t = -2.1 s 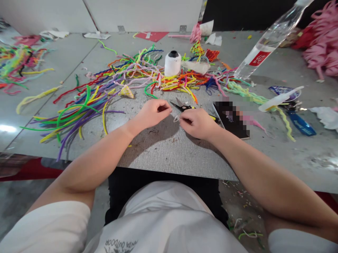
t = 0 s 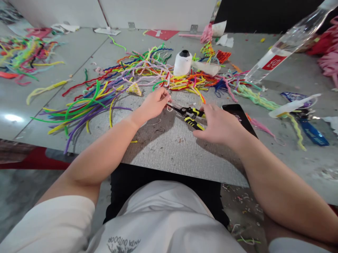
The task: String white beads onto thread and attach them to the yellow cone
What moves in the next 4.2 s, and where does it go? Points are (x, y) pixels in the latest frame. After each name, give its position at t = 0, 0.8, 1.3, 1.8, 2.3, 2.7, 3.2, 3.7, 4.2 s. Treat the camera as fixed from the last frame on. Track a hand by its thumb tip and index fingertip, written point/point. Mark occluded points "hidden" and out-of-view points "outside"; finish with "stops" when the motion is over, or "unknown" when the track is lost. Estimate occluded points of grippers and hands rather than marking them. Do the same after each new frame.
black and yellow snips: (188, 115) (187, 115) (187, 116) (187, 116) (188, 116) (189, 112) (203, 99) (217, 83) (202, 96)
white thread with beads: (169, 108) (169, 107) (169, 106) (168, 106) (168, 106) (167, 105) (169, 100) (183, 105) (170, 106)
left hand: (169, 96)/(168, 99) (168, 96)/(167, 98) (167, 96)/(166, 98) (167, 95)/(165, 97) (167, 95)/(165, 97) (166, 93)/(164, 96) (168, 93)/(163, 100) (175, 109)/(168, 115) (172, 94)/(170, 103)
right hand: (194, 131)/(199, 113) (193, 130)/(196, 119) (193, 131)/(196, 122) (194, 131)/(195, 122) (195, 131)/(194, 122) (194, 128)/(198, 117) (199, 116)/(213, 104) (207, 104)/(222, 91) (196, 115)/(210, 101)

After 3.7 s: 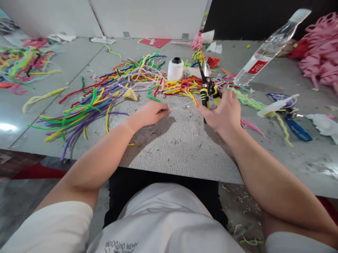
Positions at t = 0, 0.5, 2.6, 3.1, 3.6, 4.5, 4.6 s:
black and yellow snips: (207, 87) (194, 100) (189, 110) stops
yellow and pink pipe-cleaner cone: (130, 94) (130, 94) (130, 94) (137, 94) (163, 90) (182, 110) (182, 111)
white thread with beads: (177, 108) (165, 109) (182, 119) (181, 130) (182, 129) (183, 128) (183, 126)
left hand: (169, 113)/(163, 119) (166, 99)/(164, 107) (160, 101)/(156, 106) (145, 93)/(142, 94) (165, 101)/(160, 86) (178, 119)/(185, 106) (178, 118)/(182, 106)
right hand: (199, 107)/(213, 94) (190, 117)/(202, 104) (183, 117)/(185, 121) (183, 116)/(184, 119) (183, 117)/(184, 122) (188, 115)/(188, 118) (189, 112)/(188, 115)

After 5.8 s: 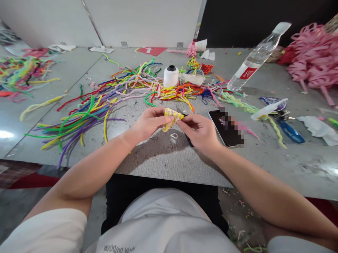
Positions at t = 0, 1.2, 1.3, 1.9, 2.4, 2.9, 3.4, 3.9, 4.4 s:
yellow and pink pipe-cleaner cone: (172, 117) (179, 130) (179, 128) (179, 130) (178, 125) (179, 122) stops
white thread with beads: (174, 136) (177, 136) hidden hidden hidden hidden hidden (181, 135) (182, 135)
left hand: (175, 119)/(174, 118) (179, 134)/(178, 131) (179, 133)/(178, 128) (175, 141)/(177, 130) (176, 139)/(173, 132) (176, 139)/(178, 128) (177, 139)/(172, 130) (177, 139)/(172, 129) (174, 136)/(176, 118)
right hand: (177, 123)/(178, 126) (182, 131)/(181, 132) (181, 131)/(181, 131) (180, 137)/(180, 129) (185, 135)/(187, 132) (187, 134)/(183, 133) (187, 137)/(181, 133) (188, 133)/(179, 133) (188, 131)/(182, 132)

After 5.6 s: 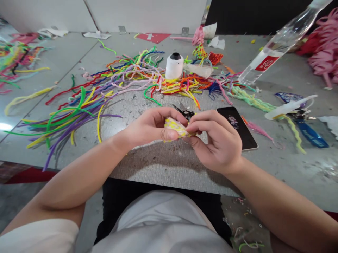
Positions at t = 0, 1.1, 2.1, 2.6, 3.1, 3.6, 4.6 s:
yellow and pink pipe-cleaner cone: (175, 129) (175, 128) (176, 126) (175, 125) (178, 123) (177, 126) (183, 134)
left hand: (178, 141)/(185, 126) (176, 140)/(182, 120) (185, 131)/(178, 127) (184, 120)/(178, 119) (188, 127)/(181, 124) (183, 131)/(179, 125) (178, 144)/(182, 131)
right hand: (186, 134)/(184, 135) (186, 135)/(183, 137) (186, 131)/(183, 134) (184, 126)/(187, 133) (185, 127)/(190, 136) (191, 134)/(190, 135) (186, 136)/(188, 138)

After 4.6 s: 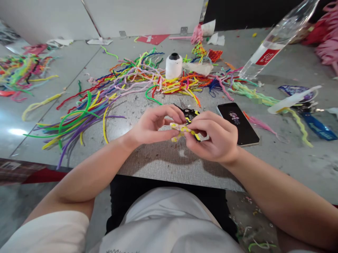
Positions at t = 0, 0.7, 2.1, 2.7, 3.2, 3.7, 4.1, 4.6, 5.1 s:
yellow and pink pipe-cleaner cone: (182, 130) (179, 116) (167, 110) (173, 120) (172, 122) (177, 124) (176, 123) (177, 125) (176, 122)
white thread with beads: hidden (187, 139) (174, 131) (173, 139) (175, 142) (176, 137) (172, 143) (178, 142) (178, 140)
left hand: (178, 140)/(181, 128) (183, 134)/(180, 111) (174, 117)/(171, 110) (179, 131)/(176, 123) (178, 133)/(180, 125) (182, 131)/(182, 122) (186, 129)/(184, 124) (184, 129)/(183, 127) (184, 123)/(180, 125)
right hand: (185, 132)/(186, 133) (187, 114)/(186, 115) (192, 120)/(185, 121) (192, 137)/(182, 140) (188, 141)/(182, 150) (192, 130)/(186, 133) (189, 124)/(187, 129) (190, 125)/(192, 134) (189, 124)/(189, 132)

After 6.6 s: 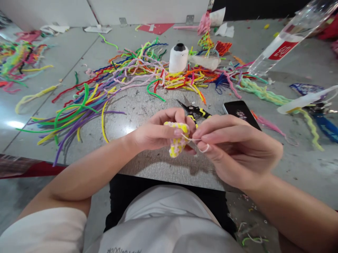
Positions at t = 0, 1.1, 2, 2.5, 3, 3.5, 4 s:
yellow and pink pipe-cleaner cone: (178, 137) (178, 131) (181, 128) (181, 127) (178, 126) stops
white thread with beads: (202, 148) (208, 139) (197, 148) (201, 144) (197, 146) (195, 147) (196, 141)
left hand: (187, 135)/(178, 130) (187, 121)/(187, 126) (199, 144)/(192, 128) (198, 137)/(190, 131) (198, 134)/(189, 129) (196, 134)/(189, 129) (194, 131)/(180, 114)
right hand: (196, 145)/(200, 146) (198, 127)/(212, 128) (196, 141)/(196, 148) (194, 138)/(203, 136) (191, 136)/(191, 133) (191, 136)/(187, 137) (193, 130)/(190, 132)

